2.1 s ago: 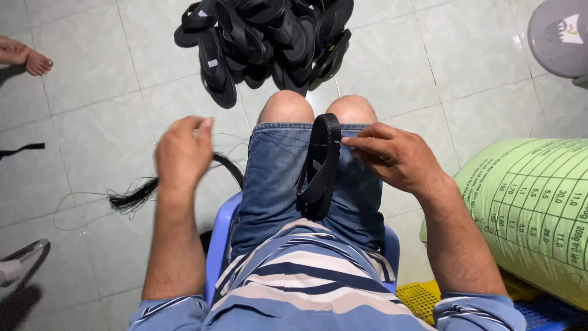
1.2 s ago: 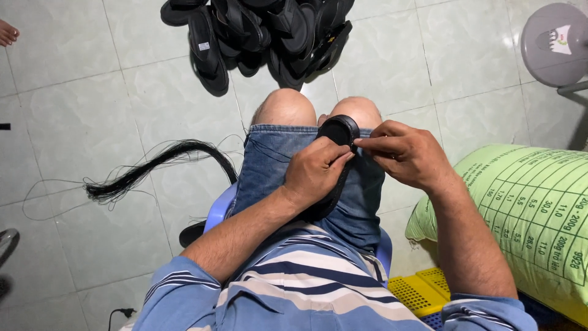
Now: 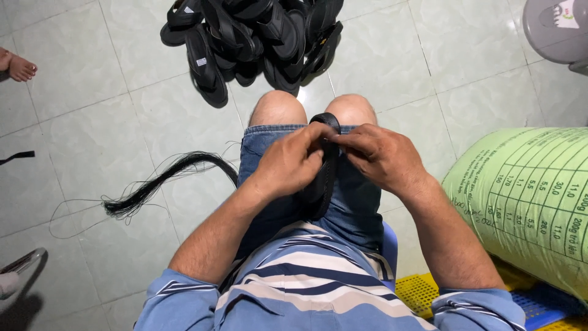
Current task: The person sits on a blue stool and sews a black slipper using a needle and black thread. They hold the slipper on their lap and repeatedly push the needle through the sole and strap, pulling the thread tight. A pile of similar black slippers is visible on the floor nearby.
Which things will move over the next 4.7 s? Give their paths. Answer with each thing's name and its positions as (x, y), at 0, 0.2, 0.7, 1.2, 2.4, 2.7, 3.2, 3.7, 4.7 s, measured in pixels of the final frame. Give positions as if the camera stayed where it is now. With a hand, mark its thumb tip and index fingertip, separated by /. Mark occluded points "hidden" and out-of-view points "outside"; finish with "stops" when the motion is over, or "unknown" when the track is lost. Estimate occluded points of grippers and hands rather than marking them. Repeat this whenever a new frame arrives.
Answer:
sewing needle with handle (awl): (334, 138) (367, 126) (350, 147) (396, 129) (354, 134) (368, 139) (359, 124) (328, 138) (338, 132)
strand of black thread: (327, 138) (347, 128) (323, 145) (345, 124) (328, 143) (257, 132) (273, 120) (307, 145) (256, 162)
left hand: (321, 151)/(334, 132) (317, 137)/(330, 120) (304, 159)/(308, 128) (299, 138)/(305, 130) (314, 157)/(318, 158) (213, 125)/(214, 121) (242, 117)/(251, 111) (311, 157)/(310, 143) (331, 141)/(334, 135)
right hand: (347, 153)/(333, 138) (392, 146)/(374, 125) (333, 154)/(334, 154) (399, 88)/(400, 99) (344, 142)/(340, 127) (352, 153)/(352, 130) (369, 140)/(355, 122) (352, 150)/(333, 139) (351, 141)/(340, 130)

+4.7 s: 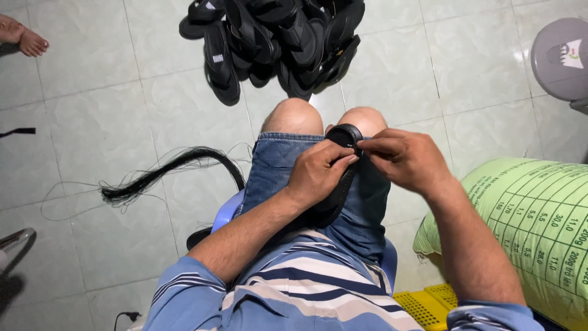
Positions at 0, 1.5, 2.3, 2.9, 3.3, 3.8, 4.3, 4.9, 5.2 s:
sewing needle with handle (awl): (358, 145) (392, 148) (443, 131) (372, 154) (380, 151) (372, 174) (389, 206) (381, 215) (394, 174)
strand of black thread: (276, 166) (351, 150) (330, 155) (332, 153) (356, 151) (351, 171) (358, 196) (345, 199) (267, 158)
left hand: (352, 154)/(356, 148) (331, 169)/(333, 131) (314, 159)/(324, 155) (312, 160)/(326, 171) (339, 169)/(338, 138) (339, 183)/(329, 140) (337, 195)/(339, 164) (332, 177)/(336, 176) (200, 145)/(188, 147)
right hand: (370, 155)/(360, 144) (372, 144)/(370, 143) (427, 121)/(451, 90) (354, 153)/(352, 140) (363, 153)/(361, 148) (352, 169)/(349, 162) (371, 203)/(368, 205) (363, 212)/(356, 206) (396, 186)/(390, 169)

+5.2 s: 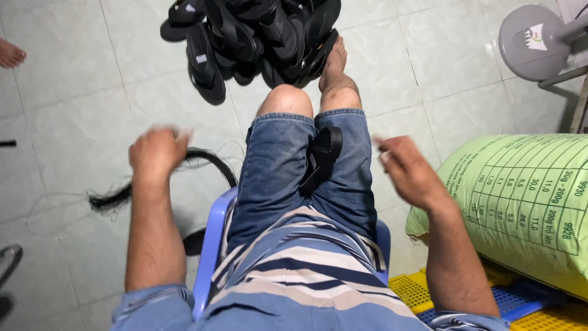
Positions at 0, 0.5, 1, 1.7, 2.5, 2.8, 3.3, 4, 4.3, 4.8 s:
black slipper: (320, 161) (322, 154) (333, 148) (331, 155) (335, 157) (326, 156) stops
sewing needle with handle (awl): (379, 146) (335, 150) (347, 147) (348, 148) (376, 149) (371, 155) (361, 161) (432, 150) (360, 155) (364, 159)
strand of black thread: (257, 145) (271, 148) (277, 154) (326, 150) (363, 149) (345, 151) (333, 158) (388, 137) (320, 155) (341, 155)
left hand: (191, 135)/(178, 139) (326, 156)/(325, 148) (340, 154)/(344, 148) (316, 163)/(312, 160) (334, 144)/(351, 135) (319, 151)/(329, 129) (322, 158)/(326, 137) (309, 139)/(313, 139) (311, 160)/(316, 161) (321, 155)/(328, 145)
right hand: (382, 157)/(376, 142) (349, 165)/(337, 152) (361, 162)/(351, 149) (361, 159)/(350, 148) (400, 164)/(381, 149) (352, 152)/(351, 151) (343, 159)/(342, 159) (447, 119)/(447, 129) (347, 158)/(352, 137) (346, 157)/(343, 156)

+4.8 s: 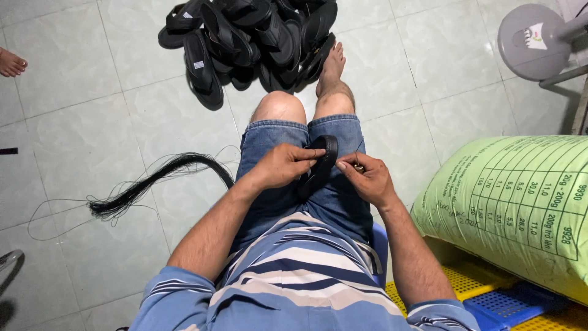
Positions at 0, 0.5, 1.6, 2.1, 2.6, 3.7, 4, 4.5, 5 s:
black slipper: (318, 165) (315, 166) (330, 150) (326, 161) (327, 163) (318, 160) (317, 159) (317, 165) (320, 167)
sewing needle with handle (awl): (357, 165) (351, 148) (346, 153) (342, 155) (343, 157) (341, 162) (335, 163) (362, 156) (359, 162)
strand of black thread: (334, 162) (262, 137) (271, 154) (323, 155) (337, 154) (313, 161) (317, 161) (316, 159) (338, 161)
left hand: (313, 162)/(320, 152) (215, 114)/(207, 117) (339, 161)/(343, 155) (315, 169)/(317, 167) (330, 159)/(346, 145) (315, 182)/(317, 134) (318, 166)/(320, 132) (304, 162)/(312, 159) (316, 161)/(323, 151)
right hand: (339, 163)/(336, 163) (357, 160)/(349, 147) (358, 161)/(347, 152) (354, 161)/(347, 153) (356, 170)/(347, 158) (333, 163)/(323, 157) (324, 162)/(321, 157) (353, 155)/(350, 135) (343, 158)/(339, 157)

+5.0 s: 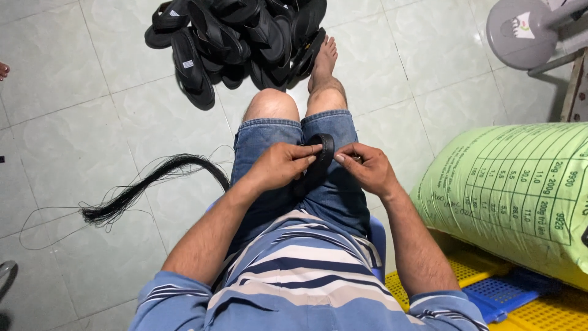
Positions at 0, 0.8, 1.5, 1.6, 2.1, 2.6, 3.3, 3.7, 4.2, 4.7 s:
black slipper: (316, 164) (309, 162) (325, 149) (324, 149) (319, 160) (323, 164) (316, 161) (315, 162) stops
sewing needle with handle (awl): (355, 157) (329, 146) (339, 146) (339, 148) (336, 151) (338, 150) (369, 133) (360, 143) (343, 155) (417, 125)
strand of black thread: (334, 157) (291, 148) (265, 149) (264, 151) (320, 150) (334, 149) (340, 142) (334, 144) (309, 154) (314, 154)
left hand: (312, 158)/(318, 148) (280, 135)/(287, 124) (333, 156)/(335, 151) (332, 156)/(335, 152) (310, 165)/(313, 163) (326, 154)/(339, 140) (313, 165)/(317, 135) (313, 164)/(315, 136) (308, 172)/(311, 137) (299, 159)/(307, 156)
right hand: (338, 155)/(334, 153) (340, 152)/(330, 144) (351, 153)/(341, 147) (352, 153)/(341, 148) (346, 154)/(338, 148) (348, 159)/(339, 149) (350, 139)/(349, 140) (342, 145)/(343, 143) (328, 159)/(320, 152) (427, 104)/(432, 88)

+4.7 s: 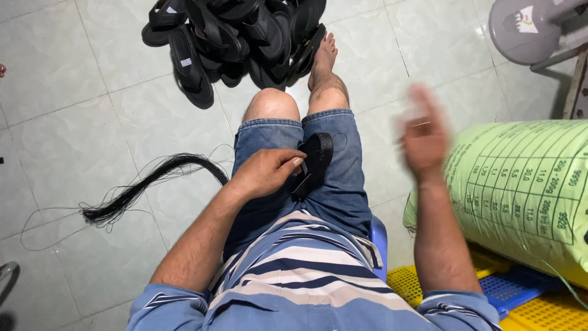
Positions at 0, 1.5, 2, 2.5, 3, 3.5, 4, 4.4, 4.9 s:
black slipper: (312, 165) (315, 162) (319, 157) (324, 162) (321, 171) (315, 173) (298, 167) (303, 157) (308, 152)
sewing needle with handle (awl): (420, 124) outside outside (552, 198) (359, 165) (356, 191) (347, 173) (327, 166) (333, 157)
strand of black thread: (314, 154) hidden hidden hidden (322, 187) (276, 173) (241, 161) (248, 177) (254, 174)
left hand: (299, 159)/(307, 155) (327, 186)/(335, 160) (334, 187)/(349, 168) (342, 191)/(346, 186) (312, 179)/(317, 174) (319, 200)/(324, 171) (185, 150)/(180, 150) (317, 175)/(316, 169) (325, 163)/(323, 158)
right hand: (430, 102)/(436, 85) outside outside (527, 186)/(541, 171) (355, 171)/(353, 151) (342, 190)/(339, 187) (360, 192)/(346, 173) (346, 175)/(327, 168) (353, 166)/(336, 157)

